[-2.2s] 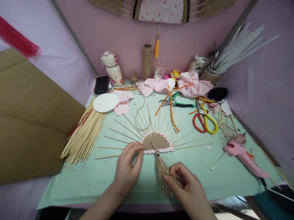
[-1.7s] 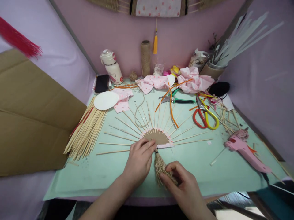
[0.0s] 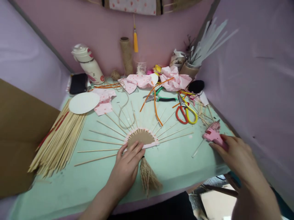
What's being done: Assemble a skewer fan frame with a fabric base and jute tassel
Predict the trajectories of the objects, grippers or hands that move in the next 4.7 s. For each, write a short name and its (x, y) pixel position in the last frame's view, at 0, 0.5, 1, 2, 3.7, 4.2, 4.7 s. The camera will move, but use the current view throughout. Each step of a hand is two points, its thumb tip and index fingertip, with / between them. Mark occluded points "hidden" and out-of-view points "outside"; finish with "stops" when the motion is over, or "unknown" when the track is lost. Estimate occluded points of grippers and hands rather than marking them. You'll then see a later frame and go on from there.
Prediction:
jute tassel: (147, 175) (151, 176) (142, 193) (139, 193) (141, 193) (150, 187) (150, 185)
pink hot glue gun: (216, 137) hidden hidden (164, 154) (167, 149) hidden hidden
left hand: (134, 159)/(146, 151) (148, 170)/(149, 157) (142, 169)/(142, 172) (138, 169)/(138, 173) (140, 169)/(141, 174) (147, 166)/(148, 167) (148, 166)/(148, 167)

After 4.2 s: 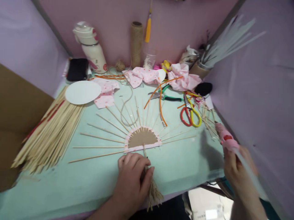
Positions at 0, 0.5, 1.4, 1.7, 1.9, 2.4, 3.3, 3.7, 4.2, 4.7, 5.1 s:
jute tassel: (153, 191) (153, 190) (152, 185) (152, 185) (152, 186) (152, 185) (150, 180) stops
left hand: (150, 167)/(151, 168) (151, 168)/(151, 168) (153, 167)/(151, 167) (153, 167)/(151, 166) (152, 167)/(151, 166) (153, 167)/(151, 166) (145, 174)/(147, 165) (141, 169)/(146, 158) (148, 166)/(146, 149) stops

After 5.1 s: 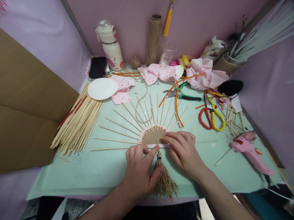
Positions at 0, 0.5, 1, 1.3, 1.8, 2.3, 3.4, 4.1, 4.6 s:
jute tassel: (165, 179) (166, 180) (165, 179) (153, 160) stops
pink dotted fabric scrap: (158, 73) (158, 73) (158, 73) (158, 73) (158, 73) (158, 73) (162, 63) (158, 59) (152, 62)
loose length of jute twine: (142, 105) (142, 105) (142, 105) (142, 105) (143, 103) (118, 46) hidden hidden hidden
left hand: (161, 165)/(159, 146) (163, 166)/(159, 146) (162, 165)/(159, 146) (150, 152)/(151, 146) (139, 117)/(140, 122) (117, 33)/(117, 19) (159, 53)/(157, 49) (150, 72)/(147, 65) unknown
right hand: (170, 145)/(162, 139) (167, 150)/(159, 144) (167, 149)/(159, 143) (169, 147)/(163, 141) (172, 148)/(166, 146) (172, 146)/(167, 143) (172, 143)/(167, 145) (171, 146)/(167, 150) (172, 146)/(167, 149)

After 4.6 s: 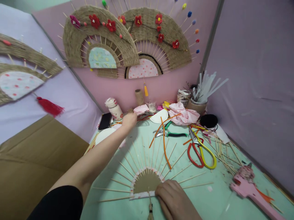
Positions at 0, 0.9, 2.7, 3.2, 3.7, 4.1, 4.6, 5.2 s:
fabric-edged cardboard semicircle: hidden (147, 180) (151, 157) (152, 156) (151, 157) (144, 163) (113, 173) (114, 181)
right hand: (163, 195)/(157, 199) (155, 163)/(156, 165) (160, 159)/(160, 156) (161, 158)/(162, 158) (162, 160)/(161, 156) (150, 164)/(147, 162) (156, 196)/(153, 193) (264, 204)/(262, 197)

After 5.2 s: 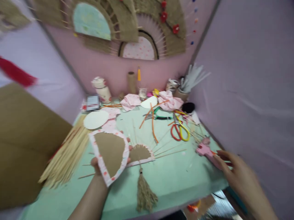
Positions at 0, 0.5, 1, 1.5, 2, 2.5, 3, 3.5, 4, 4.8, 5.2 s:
pink hot glue gun: (208, 153) (209, 152) (198, 144) (135, 133) (127, 133) (131, 137) (130, 137) (130, 135) (133, 136) (134, 134) (135, 133)
fabric-edged cardboard semicircle: (110, 154) (108, 152) (114, 156) (119, 152) (124, 154) (123, 156) (124, 156) (125, 154) (125, 154) (122, 155) (122, 155)
left hand: (90, 157)/(114, 132) (94, 156)/(110, 131) (101, 163)/(123, 137) (110, 162)/(126, 146) (116, 166)/(126, 151) (116, 167)/(127, 150) (116, 167)/(127, 151) (117, 164)/(129, 148) (117, 164)/(130, 147) (113, 165)/(129, 145) (112, 164)/(129, 148)
right hand: (214, 156)/(213, 154) (209, 155)/(211, 154) (200, 151)/(190, 145) (145, 140)/(154, 155) (135, 143)/(148, 154) (140, 143)/(151, 156) (139, 142)/(152, 157) (137, 138)/(145, 151) (137, 139)/(147, 151) (138, 137)/(145, 149) (137, 136)/(140, 147)

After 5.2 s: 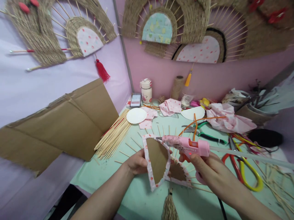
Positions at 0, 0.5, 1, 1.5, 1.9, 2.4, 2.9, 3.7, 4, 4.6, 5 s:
pink hot glue gun: (189, 147) (191, 147) (192, 146) (191, 146) (191, 144) (192, 145) (190, 147) (190, 150) (189, 150) (187, 156) (188, 157)
fabric-edged cardboard semicircle: (157, 159) (156, 159) (152, 155) (150, 153) (147, 149) (148, 151) (146, 149) (140, 143) (140, 143) (139, 138) (138, 138)
left hand: (148, 166)/(164, 155) (147, 167)/(165, 153) (142, 162)/(160, 151) (140, 158)/(155, 148) (139, 154)/(152, 136) (140, 158)/(152, 144) (139, 156)/(151, 135) (136, 151)/(142, 126) (137, 153)/(143, 129) (138, 148)/(139, 127) (139, 147)/(139, 128)
right hand: (184, 150)/(181, 162) (188, 151)/(190, 168) (188, 150)/(202, 172) (187, 150)/(203, 170) (189, 148)/(192, 164) (187, 147)/(189, 164) (187, 152)/(197, 170) (186, 153)/(190, 171) (184, 154)/(188, 171) (184, 163)/(200, 184) (185, 162)/(196, 184)

